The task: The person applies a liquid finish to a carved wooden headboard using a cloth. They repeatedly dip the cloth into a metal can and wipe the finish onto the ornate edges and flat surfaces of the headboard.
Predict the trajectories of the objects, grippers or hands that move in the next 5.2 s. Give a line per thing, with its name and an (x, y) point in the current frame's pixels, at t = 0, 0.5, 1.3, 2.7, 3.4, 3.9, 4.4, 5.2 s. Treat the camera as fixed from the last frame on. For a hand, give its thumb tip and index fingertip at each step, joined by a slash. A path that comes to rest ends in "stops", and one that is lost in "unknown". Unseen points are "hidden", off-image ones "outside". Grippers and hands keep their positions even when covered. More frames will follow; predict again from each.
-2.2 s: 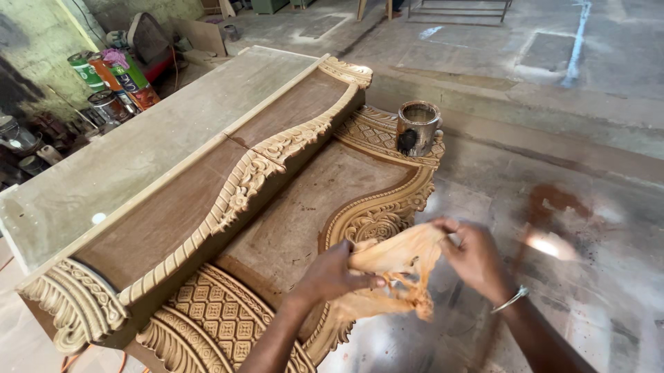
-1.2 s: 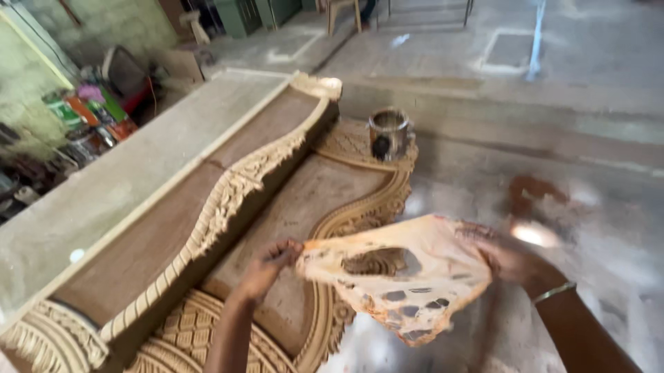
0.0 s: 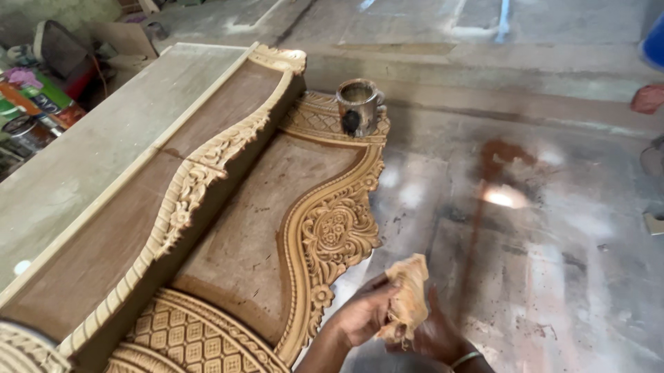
stained orange cloth rag: (406, 298) (379, 315) (388, 320) (374, 350) (401, 344) (374, 292) (365, 268) (341, 222)
left hand: (397, 279)/(409, 272) (318, 306)/(336, 308) (359, 299)/(369, 293) (332, 348)/(351, 351) (376, 322)/(388, 318) (351, 290)/(364, 288) (347, 257)/(348, 252) (326, 214)/(325, 209)
right hand: (431, 284)/(387, 294) (386, 280)/(368, 286) (411, 308)/(400, 308) (375, 340)/(361, 321) (420, 319)/(396, 327) (388, 268)/(375, 267) (369, 255)/(368, 228) (349, 214)/(350, 196)

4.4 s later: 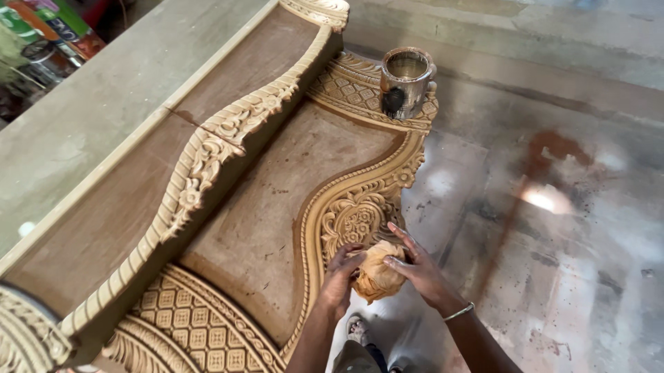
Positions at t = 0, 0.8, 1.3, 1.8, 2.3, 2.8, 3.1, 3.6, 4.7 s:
stained orange cloth rag: (379, 270) (356, 212) (365, 182) (371, 171) (379, 156) (400, 95) (408, 105) (411, 82) (383, 147)
left hand: (360, 256)/(361, 248) (340, 201)/(339, 194) (356, 177)/(345, 173) (363, 175)/(350, 174) (372, 157)/(361, 162) (357, 192)/(357, 191) (358, 197)/(359, 196) (356, 192)/(358, 190) (328, 202)/(318, 193)
right hand: (386, 259)/(388, 226) (366, 203)/(369, 181) (378, 176)/(368, 176) (385, 167)/(377, 170) (390, 154)/(382, 158) (403, 93)/(403, 91) (404, 104)/(395, 104) (414, 69)/(407, 74) (378, 151)/(376, 148)

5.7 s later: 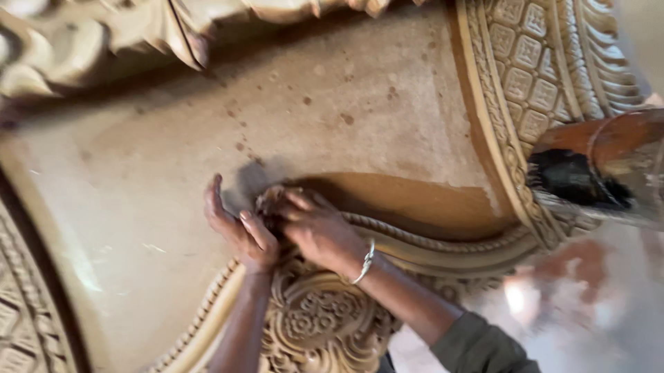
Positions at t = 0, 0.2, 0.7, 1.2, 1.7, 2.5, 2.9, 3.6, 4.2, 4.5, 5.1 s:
stained orange cloth rag: (273, 204) (384, 192) (438, 70) (467, 201) hidden hidden hidden (74, 236) (95, 260) (177, 215) (142, 313)
left hand: (250, 208)/(220, 183) (272, 202)/(243, 174) (288, 202)/(265, 169) (302, 201)/(285, 162) (299, 201)/(283, 169) (218, 198)/(207, 173) (2, 252)/outside outside outside (7, 254)/outside (88, 272)/(74, 247)
right hand: (303, 229)/(285, 219) (405, 227)/(378, 204) (453, 88)/(429, 62) (479, 214)/(451, 199) (376, 39)/(374, 26) (257, 56)/(246, 35) (88, 113)/(75, 104) (96, 267)/(66, 253) (120, 273)/(83, 263) (211, 214)/(172, 223) (151, 340)/(130, 331)

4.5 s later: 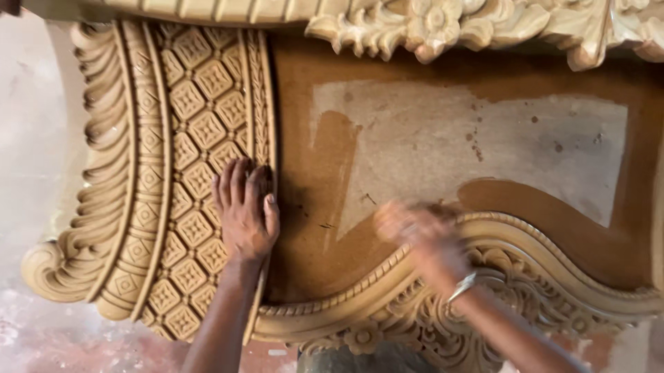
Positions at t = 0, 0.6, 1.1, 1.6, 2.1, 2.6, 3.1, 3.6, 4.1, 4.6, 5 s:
stained orange cloth rag: (392, 221) (331, 294) (635, 277) outside outside outside outside (340, 261) outside (335, 180) (633, 198)
left hand: (270, 195)/(258, 166) (331, 243)/(324, 215) (503, 296)/(500, 265) (536, 307)/(524, 273) (536, 308)/(531, 271) (540, 306)/(532, 268) (555, 302)/(544, 261) (347, 263)/(324, 228) (326, 229)/(306, 191) (317, 223)/(299, 186) (311, 218)/(293, 183)
right hand: (426, 234)/(387, 226) (335, 322)/(317, 305) (624, 295)/(637, 270) outside outside outside outside (341, 291)/(330, 271) (648, 242)/outside (340, 212)/(324, 190) (633, 209)/(638, 181)

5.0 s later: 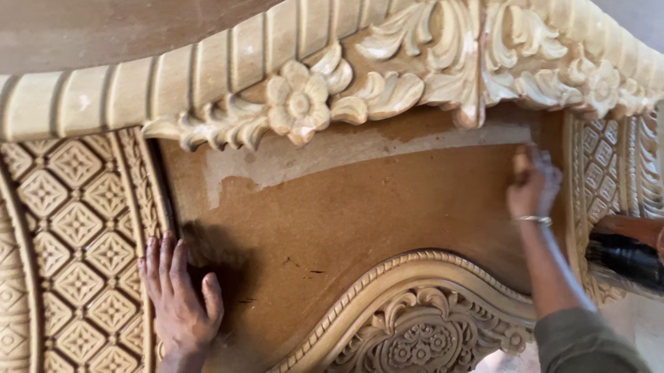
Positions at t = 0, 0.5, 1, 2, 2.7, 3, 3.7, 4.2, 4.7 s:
stained orange cloth rag: (524, 162) (211, 170) (529, 127) (552, 142) (316, 214) (187, 321) (207, 342) (422, 225) (641, 270)
left hand: (210, 272)/(179, 240) (211, 264)/(172, 235) (222, 267)/(189, 234) (225, 273)/(182, 234) (192, 353)/(143, 340) outside/(109, 361) outside/(122, 371) outside (416, 334)/(397, 315)
right hand: (526, 172)/(525, 145) (222, 200)/(189, 173) (528, 135)/(540, 106) (552, 164)/(553, 138) (329, 231)/(300, 217) (206, 342)/(182, 338) (235, 372)/(223, 363) (430, 228)/(413, 214) outside/(655, 258)

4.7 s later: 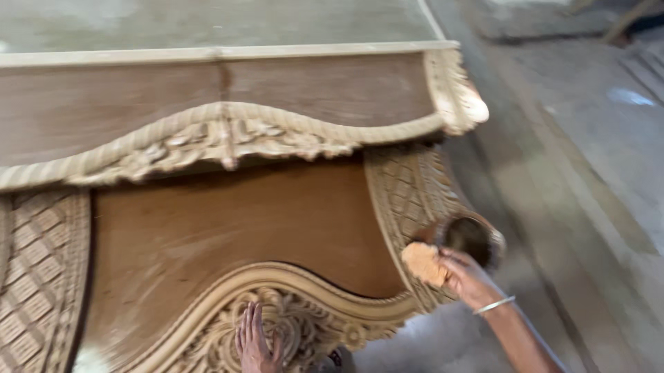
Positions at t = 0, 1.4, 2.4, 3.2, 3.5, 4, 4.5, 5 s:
stained orange cloth rag: (423, 263) (504, 247) (510, 171) (504, 93) (484, 76) (485, 79) (475, 57) (482, 48)
open metal can of finish: (463, 245) (484, 253) (498, 182) (495, 162) stops
left hand: (276, 332)/(255, 307) (455, 256)/(437, 233) (466, 199)/(440, 186) (427, 217)/(406, 218) (427, 211)/(413, 212) (476, 133)/(456, 136) (449, 97)/(437, 95) (447, 95)/(431, 95)
right hand: (441, 259)/(433, 254) (500, 239)/(489, 231) (510, 170)/(495, 169) (511, 100)/(492, 93) (489, 82)/(475, 78) (494, 81)/(478, 80) (484, 62)/(469, 61) (486, 53)/(472, 51)

